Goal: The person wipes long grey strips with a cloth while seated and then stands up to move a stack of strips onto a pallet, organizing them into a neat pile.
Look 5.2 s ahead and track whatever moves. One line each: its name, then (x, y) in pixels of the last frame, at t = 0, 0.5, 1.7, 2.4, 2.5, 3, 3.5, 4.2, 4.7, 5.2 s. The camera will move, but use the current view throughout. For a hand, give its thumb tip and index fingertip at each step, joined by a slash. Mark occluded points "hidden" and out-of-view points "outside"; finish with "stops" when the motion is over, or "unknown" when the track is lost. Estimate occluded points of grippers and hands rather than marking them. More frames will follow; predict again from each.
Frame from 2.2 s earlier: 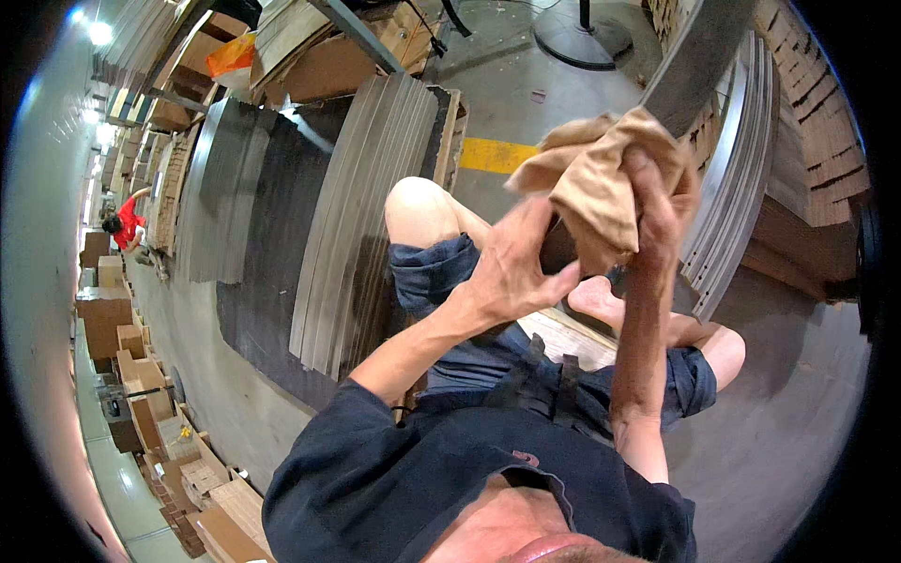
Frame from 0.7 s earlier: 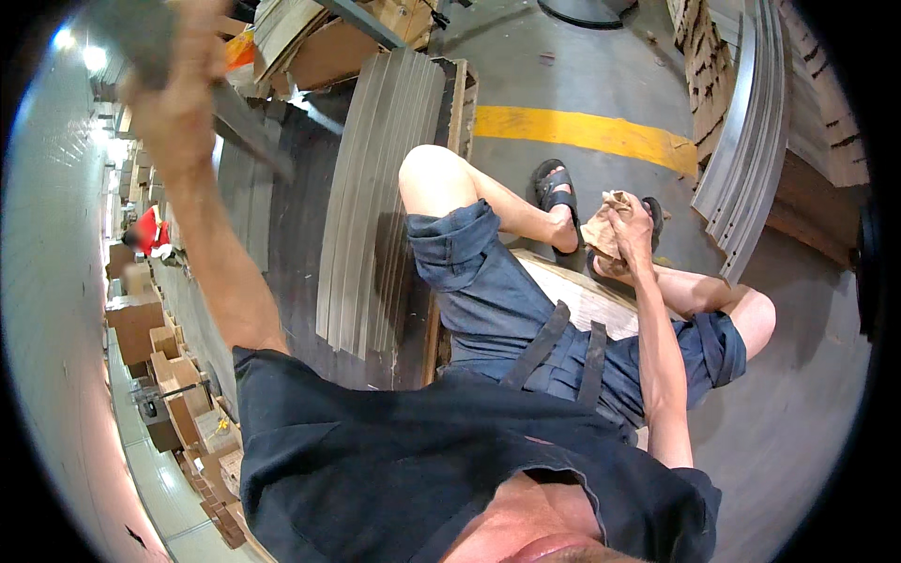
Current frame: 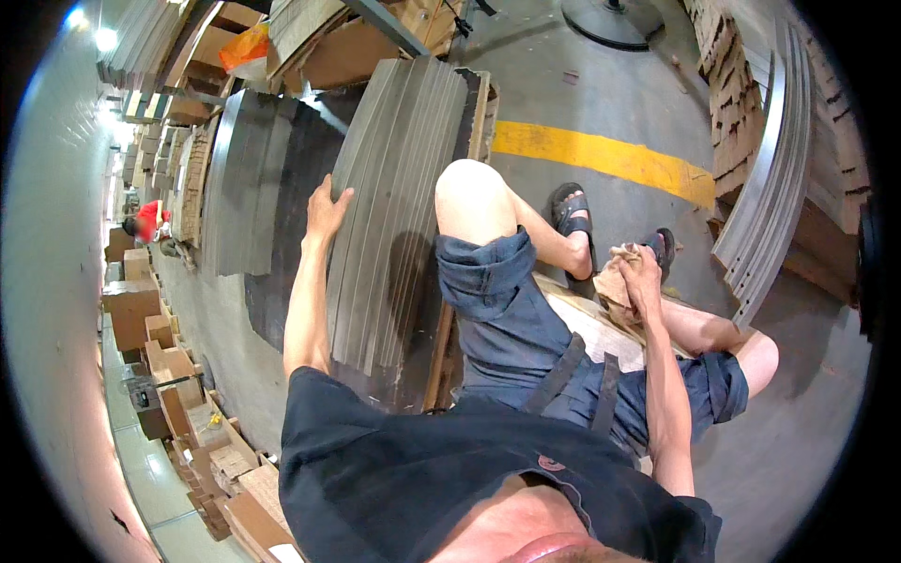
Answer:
tan cloth: (614, 281) (611, 290) (618, 269) (653, 245) (668, 222) (751, 133) (722, 120) (696, 114) (707, 96) (654, 136)
long grey strip: hidden hidden (762, 132) (701, 90) (714, 91) (700, 201) (628, 229) (607, 216) (661, 121) (624, 23)
left hand: (351, 191)/(327, 174) (357, 174)/(337, 162) (729, 199)/(729, 208) (642, 219)/(650, 175) (639, 249)/(648, 188) (537, 328)/(567, 272) (498, 353)/(529, 286) (478, 318)/(489, 271) (539, 267)/(546, 193) (593, 152)/(537, 65)
right hand: (625, 263)/(630, 248) (623, 274)/(628, 260) (619, 252)/(626, 238) (685, 223)/(670, 205) (705, 206)/(681, 181) (780, 117)/(749, 98) (761, 98)/(737, 86) (698, 112)/(697, 101) (729, 99)/(719, 73) (631, 135)/(655, 122)

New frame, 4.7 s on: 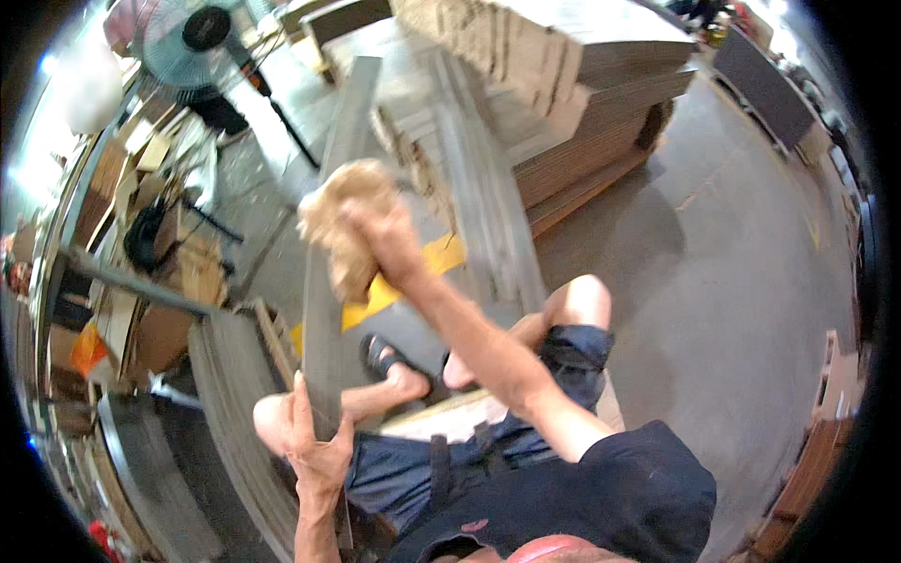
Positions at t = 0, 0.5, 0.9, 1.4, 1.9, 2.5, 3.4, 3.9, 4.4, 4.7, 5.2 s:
tan cloth: (345, 218) (308, 293) (382, 301) (391, 316) (423, 339) (428, 346) (421, 363) (452, 356) (429, 343) (400, 285) (399, 139)
long grey strip: (327, 267) (245, 244) (228, 361) (179, 401) (89, 426) (240, 436) hidden hidden hidden hidden hidden
long grey strip: hidden hidden hidden hidden hidden hidden hidden (465, 168) (408, 178) (373, 196) (387, 248)
left hand: (343, 418)/(300, 372) (278, 338)/(230, 305) (157, 394)/(156, 353) (161, 419)/(148, 382) (112, 440)/(108, 426) (267, 478)/(236, 464) (225, 402)/(206, 388) (477, 236)/(487, 240) (407, 270)/(404, 239) (396, 337)/(384, 293) (391, 430)/(361, 374)
right hand: (354, 205)/(348, 189) (294, 306)/(301, 285) (377, 320)/(374, 309) (399, 329)/(383, 311) (421, 338)/(419, 327) (434, 350)/(425, 344) (418, 368)/(422, 356) (422, 357)/(427, 345) (422, 344)/(417, 335) (401, 283)/(395, 269) (405, 124)/(390, 122)

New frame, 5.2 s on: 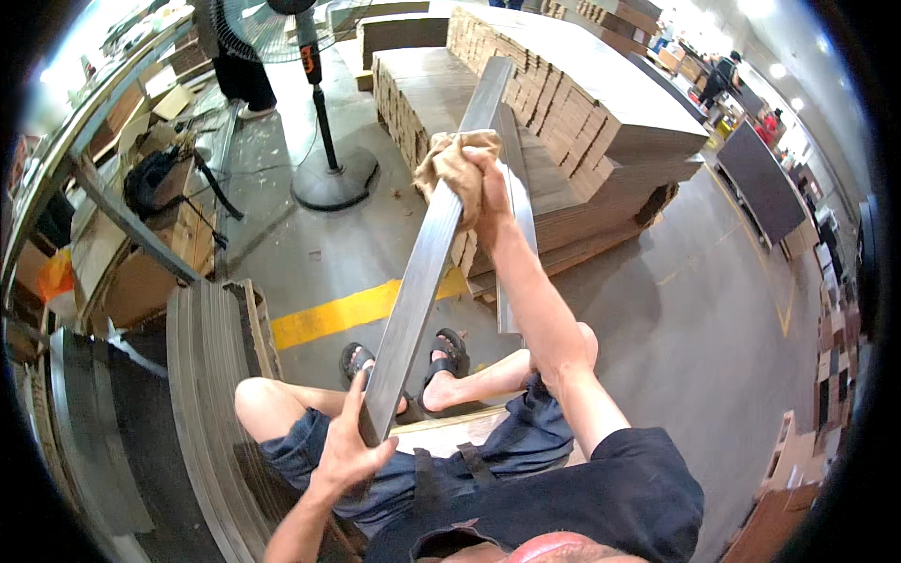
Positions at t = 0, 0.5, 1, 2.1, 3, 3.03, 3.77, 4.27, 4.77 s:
tan cloth: (453, 166) (396, 214) (458, 161) (324, 359) (399, 291) (399, 298) (422, 361) (425, 373) (438, 399)
long grey strip: (427, 260) (373, 302) (349, 301) (280, 380) (203, 445) (205, 448) (197, 455) (189, 429) hidden
left hand: (391, 436)/(370, 376) (343, 433)/(323, 378) (322, 461)/(297, 412) (263, 414)/(261, 363) (244, 498)/(210, 477) (242, 499)/(209, 479) (234, 462)/(210, 456) (220, 450)/(200, 441) (471, 332)/(459, 317)
right hand: (464, 155)/(447, 148) (413, 183)/(410, 178) (489, 121)/(474, 121) (323, 356)/(305, 335) (412, 261)/(415, 244) (407, 272)/(411, 256) (427, 350)/(430, 336) (429, 365)/(432, 353) (441, 367)/(442, 357)

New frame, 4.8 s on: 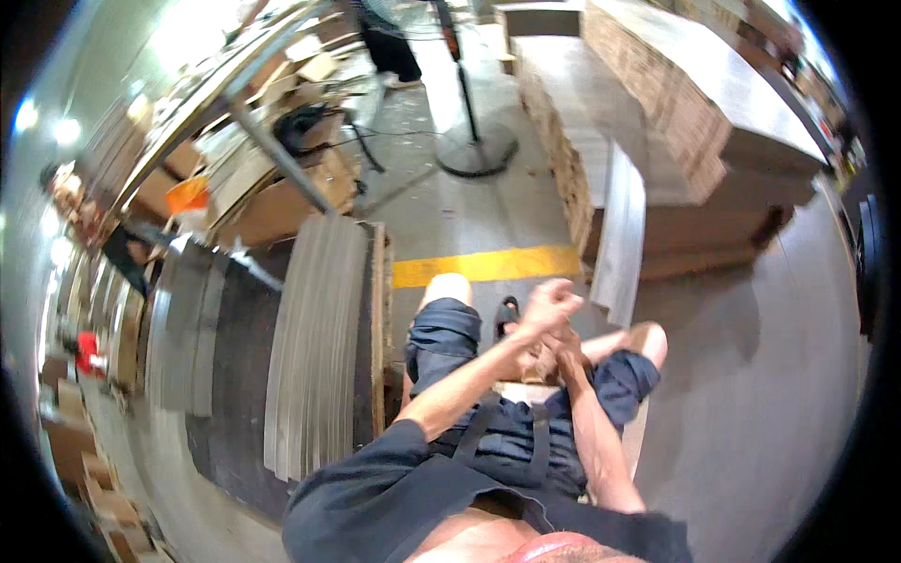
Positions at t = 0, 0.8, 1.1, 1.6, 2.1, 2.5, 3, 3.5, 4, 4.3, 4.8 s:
tan cloth: (535, 363) (557, 351) (591, 289) (569, 247) (582, 218) (633, 167) (632, 190) (558, 191) (497, 248) (534, 288) (543, 293)
long grey strip: (610, 232) (592, 197) (586, 204) (556, 231) (489, 282) (487, 293) (467, 318) (563, 103) (265, 179) (276, 204) (266, 215)
left hand: (583, 301)/(576, 287) (558, 259)/(573, 267) (564, 283)/(571, 276) (514, 359)/(516, 327) (449, 374)/(459, 333) (429, 415)/(437, 394) (422, 405)/(434, 421) (449, 230)/(443, 209) (379, 199)/(393, 170) (297, 204)/(316, 182) (333, 209)/(335, 202)
right hand: (549, 333)/(553, 326) (589, 320)/(584, 314) (569, 285)/(568, 278) (584, 218)/(573, 220) (616, 172)/(601, 175) (673, 138)/(651, 145) (651, 157)/(633, 143) (541, 172)/(550, 151) (480, 254)/(495, 221) (529, 290)/(538, 265) (529, 292)/(544, 269)

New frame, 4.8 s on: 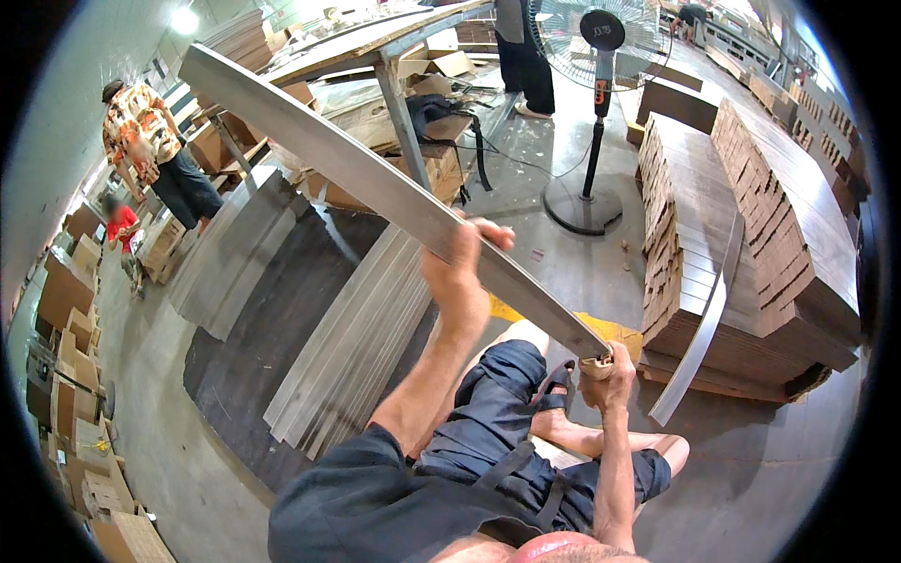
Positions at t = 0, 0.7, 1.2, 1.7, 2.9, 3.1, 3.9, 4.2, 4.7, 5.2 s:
tan cloth: (597, 366) (570, 397) (562, 410) (570, 426) (568, 430) (567, 430) (564, 434) (592, 431) (628, 427) (633, 419)
long grey strip: (408, 204) (452, 215) (382, 216) (328, 291) (334, 305) (332, 307) (334, 306) (358, 278) hidden hidden
long grey strip: (711, 317) (711, 317) (711, 317) (711, 317) (711, 317) (711, 317) (711, 317) (711, 317) (698, 312) (676, 334)
left hand: (468, 225)/(464, 216) (502, 245)/(488, 241) (412, 217)/(404, 193) (341, 303)/(327, 296) (340, 321)/(321, 316) (338, 324)/(315, 313) (336, 315)/(321, 308) (359, 297)/(346, 278) (618, 364)/(620, 356) (633, 366)/(636, 375)
right hand: (585, 361)/(606, 345) (562, 385)/(583, 376) (557, 402)/(569, 389) (570, 407)/(581, 398) (562, 417)/(575, 410) (562, 416)/(575, 409) (556, 417)/(566, 411) (626, 421)/(619, 418) (653, 408)/(650, 401) (632, 406)/(640, 398)

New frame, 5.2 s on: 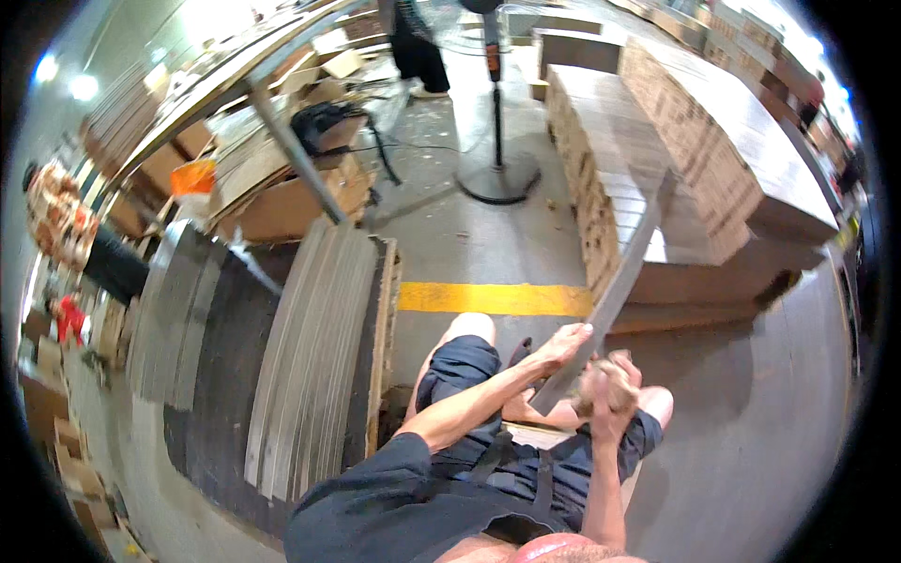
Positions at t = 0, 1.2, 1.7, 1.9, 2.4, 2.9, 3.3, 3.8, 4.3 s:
tan cloth: (598, 387) (669, 256) (562, 288) (542, 291) (653, 348) (678, 237) (649, 232) (654, 233) (657, 233)
long grey strip: (619, 289) (559, 365) (571, 255) (448, 259) (327, 309) (235, 316) (277, 350) (275, 340) hidden
left hand: (584, 330)/(589, 337) (443, 460)/(445, 450) (493, 287)/(486, 258) (481, 250)/(456, 218) (207, 284)/(235, 252) (241, 313)/(233, 293) (296, 355)/(275, 337) (302, 351)/(291, 337) (355, 313)/(351, 294)
right hand: (593, 375)/(599, 364) (686, 241)/(671, 230) (545, 281)/(558, 260) (506, 300)/(519, 267) (647, 328)/(651, 314) (679, 215)/(688, 205) (649, 233)/(660, 207) (652, 237)/(660, 210) (654, 233)/(661, 222)

